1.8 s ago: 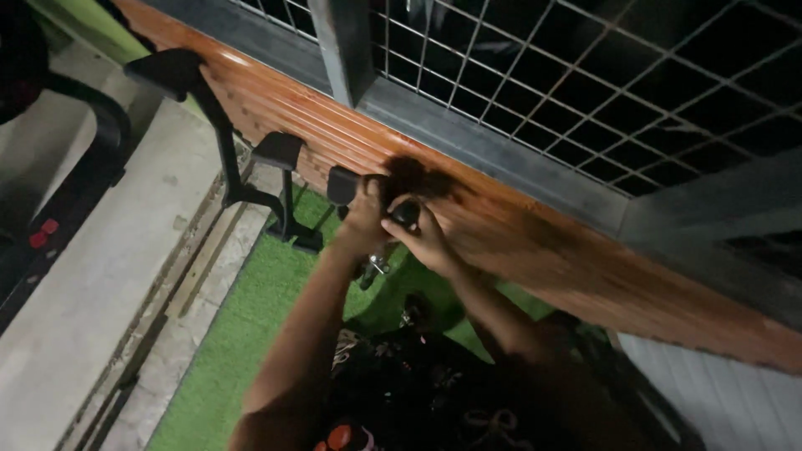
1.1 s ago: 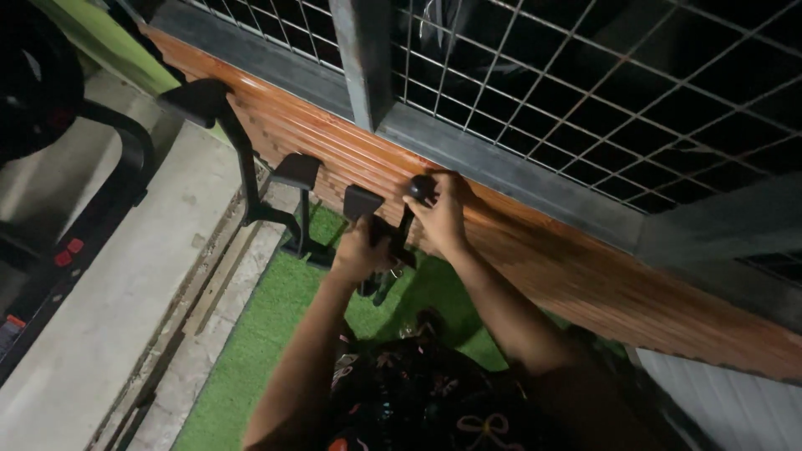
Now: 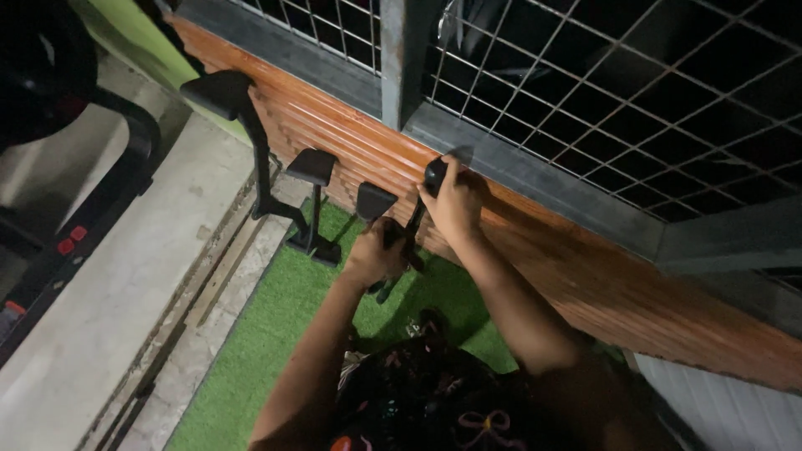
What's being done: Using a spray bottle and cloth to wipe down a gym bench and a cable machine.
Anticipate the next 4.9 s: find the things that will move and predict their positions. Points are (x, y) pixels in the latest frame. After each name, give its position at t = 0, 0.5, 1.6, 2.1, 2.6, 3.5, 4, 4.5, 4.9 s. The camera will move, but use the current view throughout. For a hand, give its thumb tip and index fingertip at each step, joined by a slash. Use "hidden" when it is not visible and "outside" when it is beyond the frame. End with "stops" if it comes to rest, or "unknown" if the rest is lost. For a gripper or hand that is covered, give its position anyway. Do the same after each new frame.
dark brown cloth: (397, 244) (394, 262) outside outside outside outside outside outside outside
left hand: (403, 242)/(395, 226) (390, 244)/(386, 230) outside outside outside outside outside outside outside
right hand: (418, 184)/(444, 160) (398, 273)/(387, 228) outside outside outside outside outside outside outside

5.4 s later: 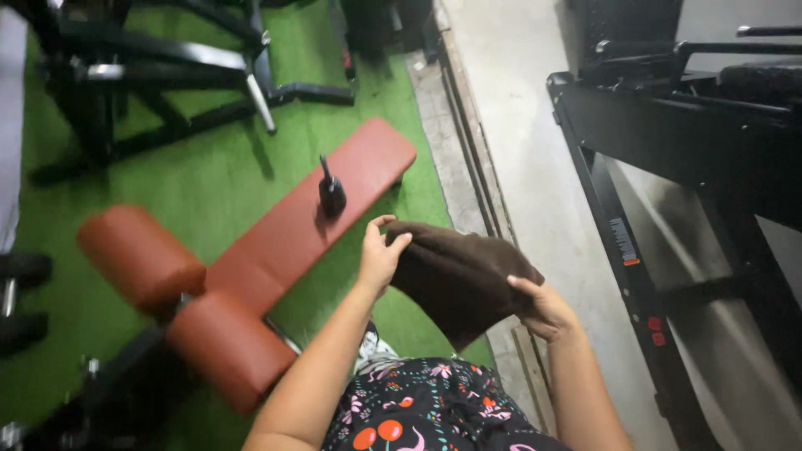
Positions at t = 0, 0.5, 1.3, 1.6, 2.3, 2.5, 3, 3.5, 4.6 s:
dark brown cloth: (461, 278) (432, 192) (418, 141) (432, 97) (451, 91) (448, 74) (434, 100) (383, 121) (319, 109)
left hand: (407, 232)/(395, 216) (373, 185)/(374, 165) (363, 144)/(360, 124) (389, 110)/(378, 89) (455, 70)/(434, 75) (447, 75)/(434, 65) (475, 122)/(453, 86) (352, 132)/(343, 92) (312, 120)/(308, 90)
right hand: (513, 276)/(503, 258) (488, 198)/(475, 183) (471, 136)/(474, 146) (479, 74)/(469, 67) (460, 76)/(451, 93) (476, 62)/(450, 88) (445, 97)/(429, 104) (362, 108)/(352, 98) (314, 89)/(285, 24)

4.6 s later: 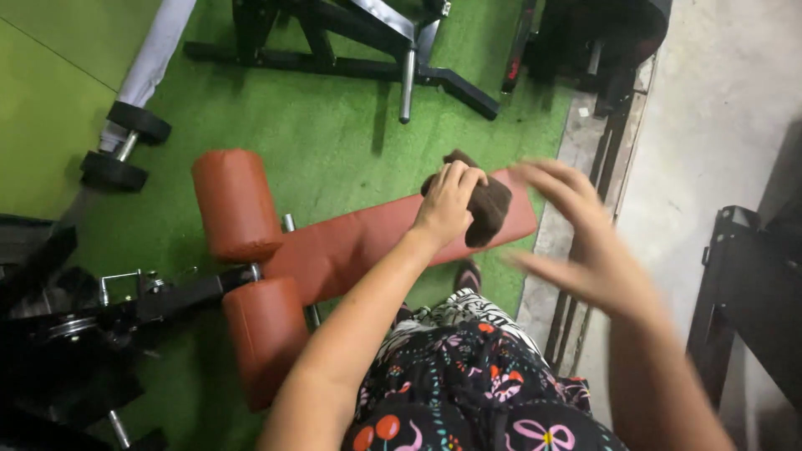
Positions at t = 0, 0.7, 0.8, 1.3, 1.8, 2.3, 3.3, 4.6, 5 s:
dark brown cloth: (480, 203) (513, 199) (513, 209) (514, 226) (508, 230) (548, 192) (515, 206) (514, 204) (387, 242)
black spray bottle: (441, 225) (441, 225) (441, 225) (447, 228) (433, 265) (390, 276) (398, 242) (408, 236) (342, 259)
left hand: (465, 207)/(481, 181) (433, 246)/(424, 202) (442, 249)/(432, 198) (453, 230)/(453, 208) (437, 266)/(435, 258) (409, 279)/(411, 262) (402, 249)/(405, 233) (415, 234)/(415, 221) (342, 264)/(342, 250)
right hand: (506, 261)/(519, 169) (528, 192)/(520, 192) (526, 200)/(518, 203) (524, 219)/(517, 224) (515, 222)/(514, 225) (541, 203)/(561, 186) (510, 231)/(506, 202) (497, 230)/(509, 200) (380, 272)/(380, 241)

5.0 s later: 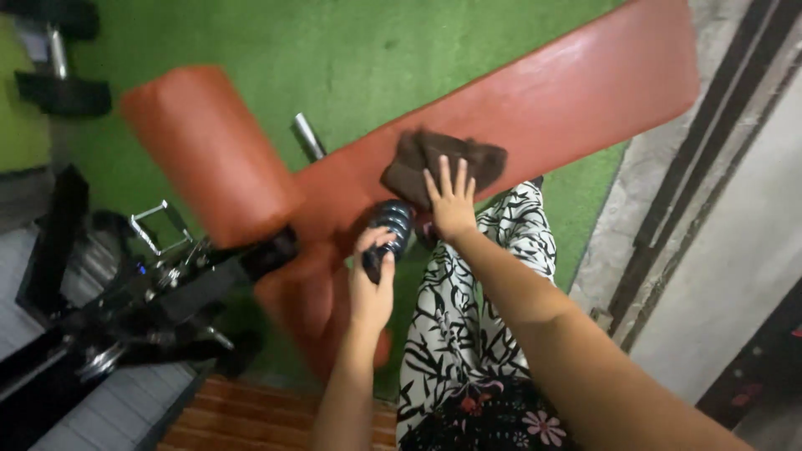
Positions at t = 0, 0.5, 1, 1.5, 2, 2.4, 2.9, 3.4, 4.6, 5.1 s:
dark brown cloth: (441, 165) (586, 123) (397, 188) (584, 110) (434, 151) (631, 192) (459, 171) (513, 147) (503, 141) (327, 302)
black spray bottle: (386, 236) (353, 236) (360, 234) (368, 215) (420, 198) (429, 186) (420, 203) (425, 191) (414, 218) (292, 336)
left hand: (389, 254)/(385, 235) (361, 247)/(350, 227) (366, 241)/(356, 217) (373, 220)/(368, 196) (423, 208)/(435, 184) (437, 189)/(443, 170) (418, 213)/(419, 187) (421, 205)/(424, 180) (416, 229)/(410, 196) (314, 332)/(291, 294)
right hand: (435, 209)/(430, 166) (564, 155)/(572, 120) (409, 227)/(391, 210) (546, 140)/(576, 111) (436, 189)/(421, 167) (598, 228)/(624, 190) (462, 209)/(446, 180) (502, 175)/(501, 151) (486, 181)/(487, 149) (362, 344)/(331, 313)

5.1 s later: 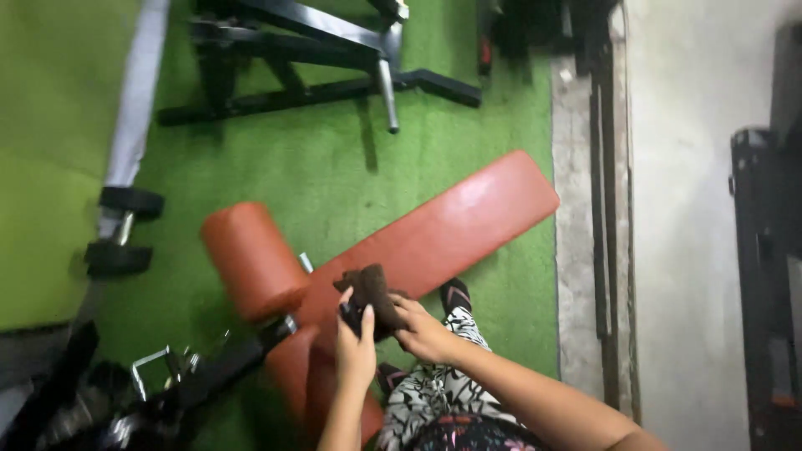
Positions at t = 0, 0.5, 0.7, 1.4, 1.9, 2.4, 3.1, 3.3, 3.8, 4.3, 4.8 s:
dark brown cloth: (373, 298) (318, 339) (308, 353) (286, 365) (274, 378) outside (300, 350) (294, 353) (294, 340) (335, 389) (409, 407)
black spray bottle: (352, 316) (288, 391) (293, 391) (278, 430) outside outside outside outside (224, 439) (242, 447) outside
left hand: (369, 308)/(352, 287) (322, 415)/(254, 357) (308, 405)/(263, 363) (296, 412)/(241, 417) outside outside outside outside (232, 442)/(223, 405) outside/(248, 420) outside/(234, 429)
right hand: (399, 333)/(376, 306) (337, 365)/(314, 339) (325, 377)/(308, 357) (312, 365)/(310, 371) (304, 374)/(291, 362) outside (306, 381)/(281, 361) (297, 394)/(272, 374) (286, 386)/(269, 364) (343, 425)/(320, 393) (398, 412)/(399, 405)

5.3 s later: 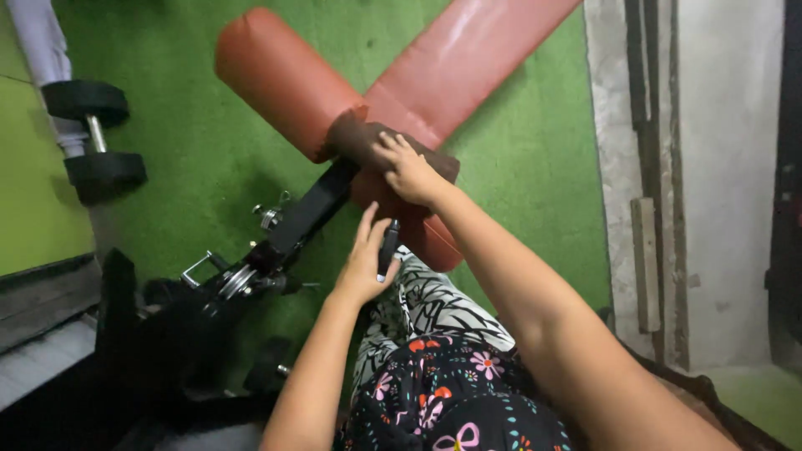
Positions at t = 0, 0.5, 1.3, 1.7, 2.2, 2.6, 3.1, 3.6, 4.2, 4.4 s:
dark brown cloth: (388, 150) (450, 177) (441, 183) (406, 150) (415, 158) (448, 202) (362, 263) (310, 317) (315, 182) (296, 216)
black spray bottle: (388, 247) (403, 223) (382, 226) (392, 215) (390, 212) (385, 218) (353, 300) (297, 348) (255, 358) (256, 349)
left hand: (395, 261)/(389, 220) (409, 238)/(404, 196) (389, 236)/(377, 198) (398, 231)/(389, 187) (396, 228)/(387, 185) (389, 236)/(384, 192) (356, 310)/(351, 278) (304, 359)/(293, 326) (269, 357)/(250, 324) (271, 346)/(250, 313)
right hand: (391, 172)/(377, 138) (464, 196)/(452, 179) (463, 213)/(432, 179) (429, 176)/(407, 138) (429, 192)/(411, 156) (474, 231)/(448, 211) (388, 284)/(374, 264) (327, 329)/(315, 310) (313, 223)/(301, 190) (298, 253)/(272, 228)

